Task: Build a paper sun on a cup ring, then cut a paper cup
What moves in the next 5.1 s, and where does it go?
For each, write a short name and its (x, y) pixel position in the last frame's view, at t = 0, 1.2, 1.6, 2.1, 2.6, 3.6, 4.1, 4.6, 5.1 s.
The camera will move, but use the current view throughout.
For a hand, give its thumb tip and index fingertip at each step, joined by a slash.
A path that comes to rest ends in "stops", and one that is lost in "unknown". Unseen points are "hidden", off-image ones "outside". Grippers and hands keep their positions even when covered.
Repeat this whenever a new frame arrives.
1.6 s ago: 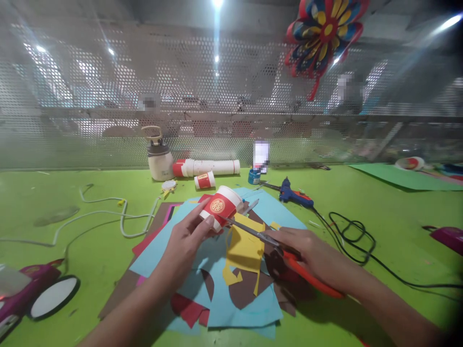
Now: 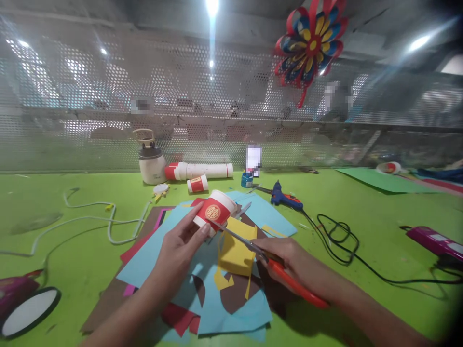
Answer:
left hand: (208, 224)/(203, 204) (211, 225)/(205, 202) (204, 222)/(215, 209) (204, 222)/(215, 208) (206, 223)/(212, 207) (207, 223)/(213, 209) (208, 223)/(210, 208) (208, 223)/(214, 212) (210, 225)/(214, 207)
right hand: (265, 261)/(249, 260) (255, 263)/(244, 264) (260, 262)/(249, 262) (264, 265)/(249, 261) (262, 262)/(255, 267) (260, 265)/(254, 272) (262, 265)/(256, 271) (257, 266)/(254, 277) (269, 267)/(249, 253)

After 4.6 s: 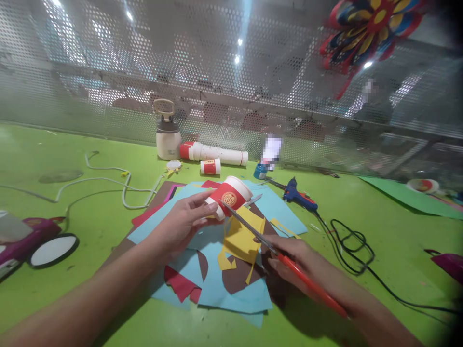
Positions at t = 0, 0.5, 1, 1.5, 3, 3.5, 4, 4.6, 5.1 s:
right hand: (266, 255)/(260, 265) (276, 258)/(257, 241) (274, 260)/(254, 238) (274, 260)/(254, 244) (273, 258)/(254, 241) (276, 258)/(259, 243) (272, 257)/(262, 254) (267, 252)/(258, 258) (269, 251)/(260, 258)

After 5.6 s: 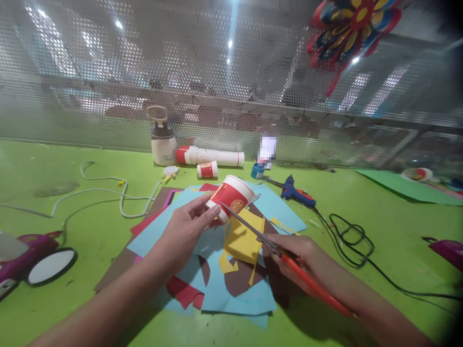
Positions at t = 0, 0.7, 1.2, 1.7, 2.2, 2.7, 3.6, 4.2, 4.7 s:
large orange-handled scissors: (277, 252) (275, 252) (278, 241) (275, 247) (276, 248) (278, 249) (276, 248) stops
left hand: (223, 205)/(223, 193) (222, 207)/(221, 194) (130, 164)/(145, 168) (218, 203)/(230, 205) (221, 205)/(231, 208) (220, 205)/(231, 209) (222, 207)/(230, 209) stops
right hand: (270, 251)/(265, 263) (268, 251)/(264, 265) (274, 244)/(272, 252) (274, 252)/(268, 259) unknown

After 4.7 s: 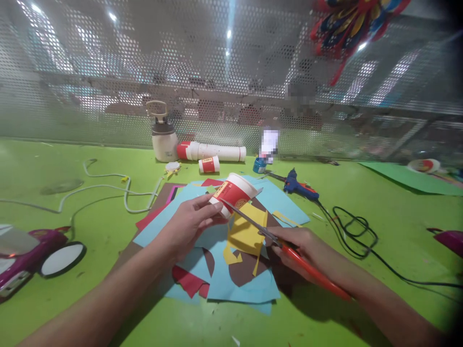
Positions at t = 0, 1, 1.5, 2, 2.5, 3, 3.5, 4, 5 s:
left hand: (225, 203)/(233, 202) (226, 204)/(230, 191) (227, 205)/(228, 192) (220, 202)/(225, 192) (221, 203)/(224, 193) (222, 204)/(225, 192) (220, 203)/(222, 192) (222, 204)/(217, 190) (224, 203)/(228, 200)

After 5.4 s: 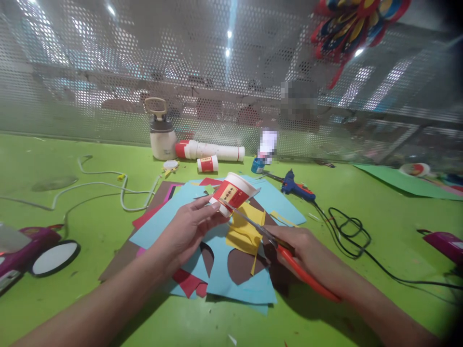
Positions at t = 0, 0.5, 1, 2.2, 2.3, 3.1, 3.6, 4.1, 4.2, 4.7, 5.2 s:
left hand: (223, 203)/(227, 200) (227, 204)/(228, 196) (227, 204)/(227, 196) (228, 204)/(222, 189) (227, 203)/(222, 188) (224, 202)/(221, 186) (224, 202)/(219, 185) (224, 202)/(217, 184) (225, 203)/(216, 185) (222, 200)/(216, 185) (220, 198)/(219, 188)
right hand: (273, 246)/(266, 253) (271, 247)/(262, 250) (270, 246)/(266, 256) (264, 246)/(255, 245) (264, 246)/(254, 242) (270, 249)/(253, 236) (263, 247)/(253, 245) (265, 249)/(251, 241) (266, 247)/(251, 237) (267, 249)/(251, 239) (270, 249)/(253, 235)

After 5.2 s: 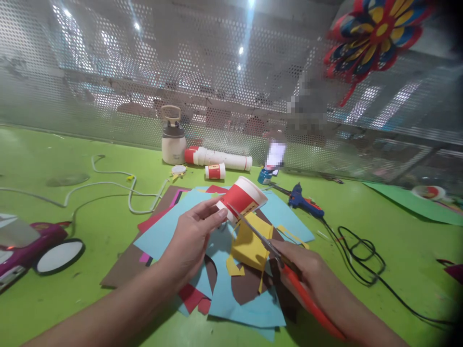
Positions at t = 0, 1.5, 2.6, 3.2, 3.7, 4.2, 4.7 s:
left hand: (230, 208)/(228, 198) (236, 215)/(224, 203) (237, 216)/(224, 203) (233, 213)/(227, 202) (238, 217)/(228, 203) (234, 213)/(227, 204) (233, 212)/(226, 204)
right hand: (278, 267)/(260, 250) (278, 264)/(262, 253) (276, 266)/(263, 260) (276, 264)/(263, 262) (277, 266)/(264, 262) (276, 267)/(265, 267) (277, 266)/(262, 257)

